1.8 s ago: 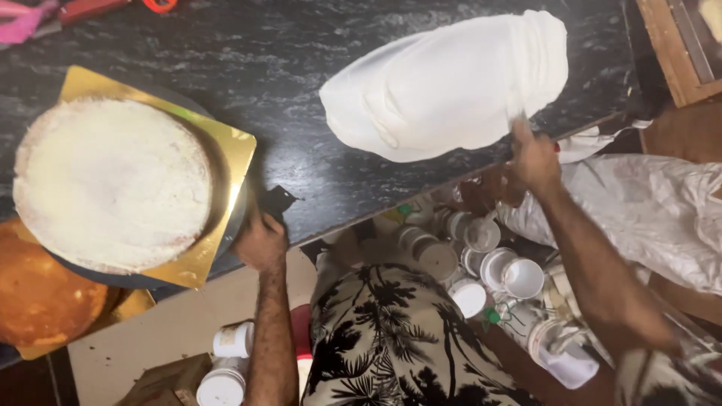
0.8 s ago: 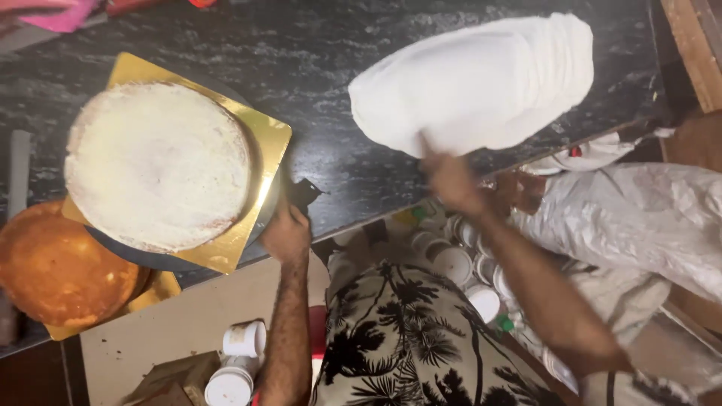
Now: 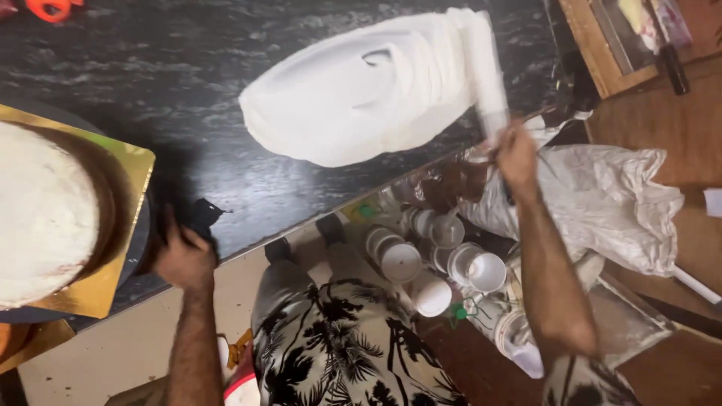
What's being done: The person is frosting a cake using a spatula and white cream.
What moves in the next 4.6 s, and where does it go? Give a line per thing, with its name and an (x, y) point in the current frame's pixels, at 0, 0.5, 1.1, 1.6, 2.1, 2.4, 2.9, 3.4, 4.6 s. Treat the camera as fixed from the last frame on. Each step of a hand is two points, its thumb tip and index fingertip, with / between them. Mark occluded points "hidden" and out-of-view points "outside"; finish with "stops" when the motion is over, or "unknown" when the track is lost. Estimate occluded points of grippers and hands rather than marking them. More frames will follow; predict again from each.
blue-handled icing spatula: (493, 113) (317, 165) (431, 118) (428, 98) (459, 88) (410, 128) (421, 92) (497, 73) (404, 102)
left hand: (189, 229)/(170, 205) (207, 224)/(186, 203) (195, 228)/(174, 207) (195, 227)/(175, 206) (189, 221)/(169, 200) (191, 220)/(170, 198) (189, 223)/(168, 200) (196, 218)/(177, 198) (207, 222)/(185, 200)
right hand: (498, 132)/(492, 130) (335, 192)/(328, 182) (463, 162)/(456, 136) (457, 124)/(447, 96) (457, 150)/(436, 116) (460, 129)/(450, 96) (455, 130)/(433, 99) (487, 119)/(480, 98) (414, 128)/(414, 115)

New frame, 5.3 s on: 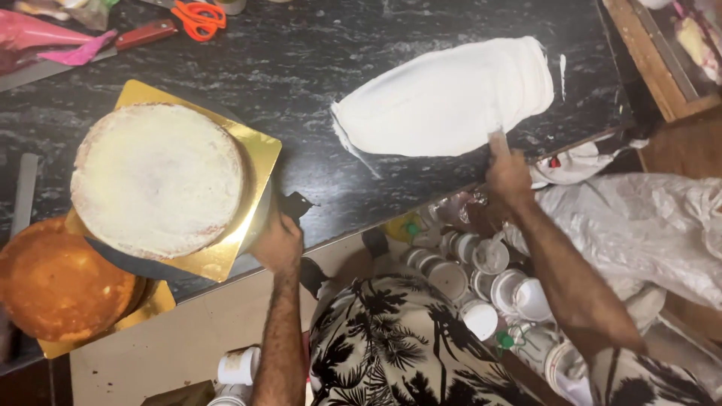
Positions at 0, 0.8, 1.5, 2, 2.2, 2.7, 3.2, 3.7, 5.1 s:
blue-handled icing spatula: (498, 135) (489, 150) (420, 155) (528, 137) (464, 154) (471, 138) (439, 179) (480, 140) (333, 147)
white frosted cake on gold board: (159, 180) (161, 163) (227, 145) (221, 162) (221, 162) (253, 146) (232, 150) (221, 168) (269, 134)
dark round cake turntable: (175, 196) (178, 175) (234, 161) (230, 179) (230, 179) (258, 162) (241, 164) (230, 175) (271, 155)
left hand: (285, 214)/(270, 192) (225, 212)/(190, 208) (233, 210)/(189, 204) (205, 261)/(176, 249) (208, 262)/(199, 251) (230, 228)/(215, 223) (209, 230)/(194, 225) (197, 230)/(186, 225) (292, 226)/(278, 219)
right hand: (482, 160)/(481, 142) (513, 170)/(509, 152) (446, 171)/(448, 156) (529, 167)/(529, 147) (470, 181)/(476, 164) (464, 190)/(469, 159) (448, 206)/(444, 203) (498, 170)/(501, 148) (369, 184)/(340, 167)

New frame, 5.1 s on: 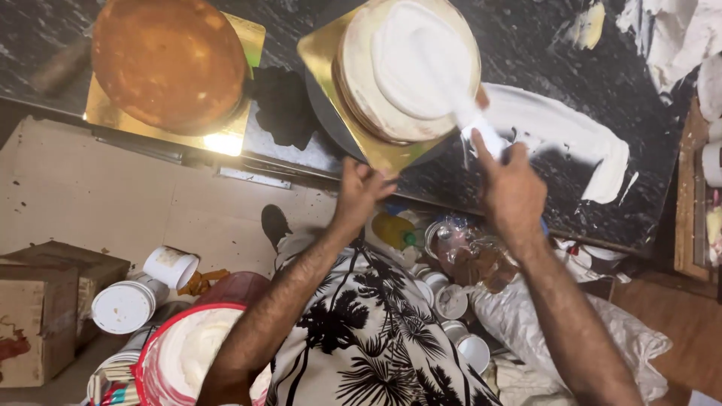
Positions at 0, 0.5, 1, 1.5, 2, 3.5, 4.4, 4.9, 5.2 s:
blue-handled icing spatula: (474, 120) (465, 109) (461, 116) (470, 130) (471, 129) (492, 108) (434, 130) (331, 144) (555, 177)
white frosted cake on gold board: (408, 68) (396, 63) (393, 70) (401, 81) (401, 77) (393, 73) (405, 74) (404, 67) (387, 64)
dark round cake turntable: (389, 88) (380, 87) (382, 89) (392, 97) (390, 95) (383, 93) (392, 96) (393, 86) (375, 81)
left hand: (370, 163)/(350, 149) (363, 174)/(329, 141) (350, 159)/(321, 127) (364, 160)/(338, 126) (365, 168)/(345, 131) (267, 103)/(276, 96) (335, 148)/(317, 123) (358, 176)/(353, 159) (318, 149)/(308, 141)
right hand: (477, 173)/(465, 141) (475, 171)/(467, 137) (471, 178)/(463, 146) (473, 188)/(468, 155) (474, 188)/(469, 156) (489, 171)/(493, 140) (446, 189)/(444, 157) (383, 205)/(378, 182) (529, 218)/(540, 198)

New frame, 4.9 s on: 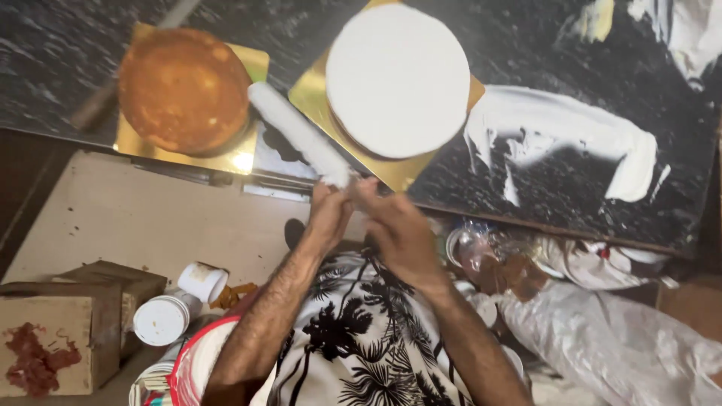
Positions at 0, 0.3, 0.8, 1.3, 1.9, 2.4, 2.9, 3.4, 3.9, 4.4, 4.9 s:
blue-handled icing spatula: (327, 161) (561, 179) (597, 196) (455, 210) (579, 213) (579, 209) (506, 195) (526, 194) (453, 218) (528, 222) (557, 215)
white frosted cake on gold board: (397, 81) (380, 80) (348, 75) (326, 69) (321, 69) (336, 68) (338, 72) (353, 74) (337, 70) (306, 108) (386, 108)
dark round cake turntable: (389, 99) (372, 96) (345, 94) (323, 91) (330, 87) (342, 89) (336, 96) (349, 98) (341, 98) (310, 125) (371, 136)
left hand: (359, 189)/(355, 172) (318, 166)/(311, 158) (318, 163)/(322, 154) (296, 157)/(293, 143) (297, 156)/(294, 147) (303, 160)/(303, 150) (303, 162)/(303, 149) (310, 157)/(301, 139) (305, 152)/(303, 141) (286, 156)/(282, 144) (313, 170)/(310, 162)
right hand: (380, 217)/(374, 194) (536, 222)/(547, 201) (583, 217)/(607, 204) (472, 238)/(477, 216) (581, 247)/(580, 228) (559, 255)/(550, 236) (501, 235)/(520, 214) (489, 233)/(510, 209) (464, 240)/(453, 237) (543, 271)/(543, 250) (566, 254)/(560, 227)

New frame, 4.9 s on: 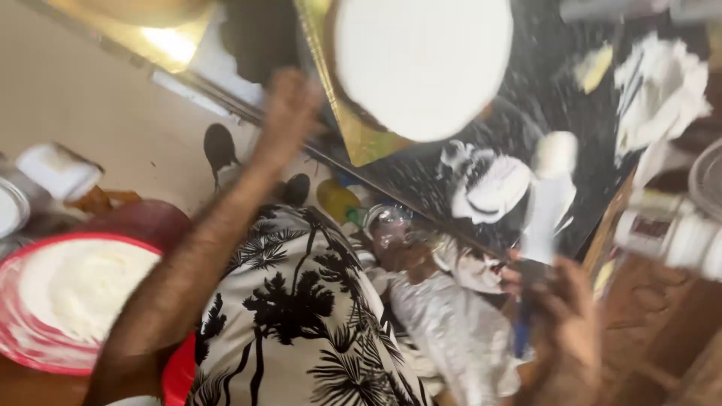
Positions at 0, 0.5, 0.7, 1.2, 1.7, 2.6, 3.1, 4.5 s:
blue-handled icing spatula: (539, 242) (434, 101) (424, 74) (426, 95) (546, 235) (521, 228) (502, 248) hidden
white frosted cake on gold board: (421, 56) (401, 84) (382, 92) (388, 85) (444, 83) (350, 49) (405, 65) (398, 76)
dark round cake turntable: (389, 81) (349, 78) (337, 76) (337, 64) (365, 89) (346, 75) (388, 87) (354, 61)
left hand: (306, 94)/(301, 80) (331, 97)/(347, 94) (329, 90)/(340, 85) (334, 74)/(341, 73) (340, 82)/(336, 68) (310, 79)/(277, 43) (311, 90)/(287, 60) (349, 95)/(343, 64)
right hand: (534, 282)/(535, 254) (510, 150)/(463, 104) (489, 142)/(448, 97) (461, 109)/(478, 117) (564, 306)/(559, 262) (512, 256)/(520, 238) (502, 267)/(497, 250) unknown

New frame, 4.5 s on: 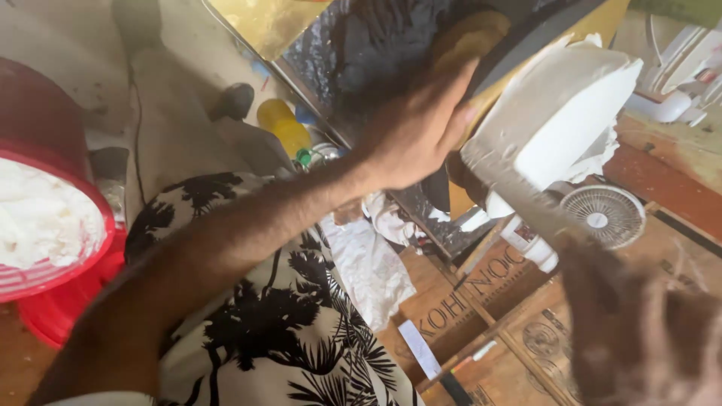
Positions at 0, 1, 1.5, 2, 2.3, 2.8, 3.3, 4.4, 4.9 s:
blue-handled icing spatula: hidden (494, 241) (484, 229) (541, 265) (656, 195) (562, 155) (548, 186) (445, 188) (507, 228)
white frosted cake on gold board: (558, 122) outside (486, 7) (536, 77) (557, 113) (545, 98) (569, 92) outside outside
dark round cake turntable: (493, 70) (476, 34) (461, 41) (484, 89) (461, 95) (479, 77) (495, 63) outside (502, 20)
left hand: (470, 113)/(468, 62) (452, 13)/outside (445, 7)/outside (428, 92)/(383, 43) (446, 182)/(420, 120) (443, 172)/(433, 141) (455, 152)/(447, 100) (437, 42)/outside (432, 77)/(402, 23)

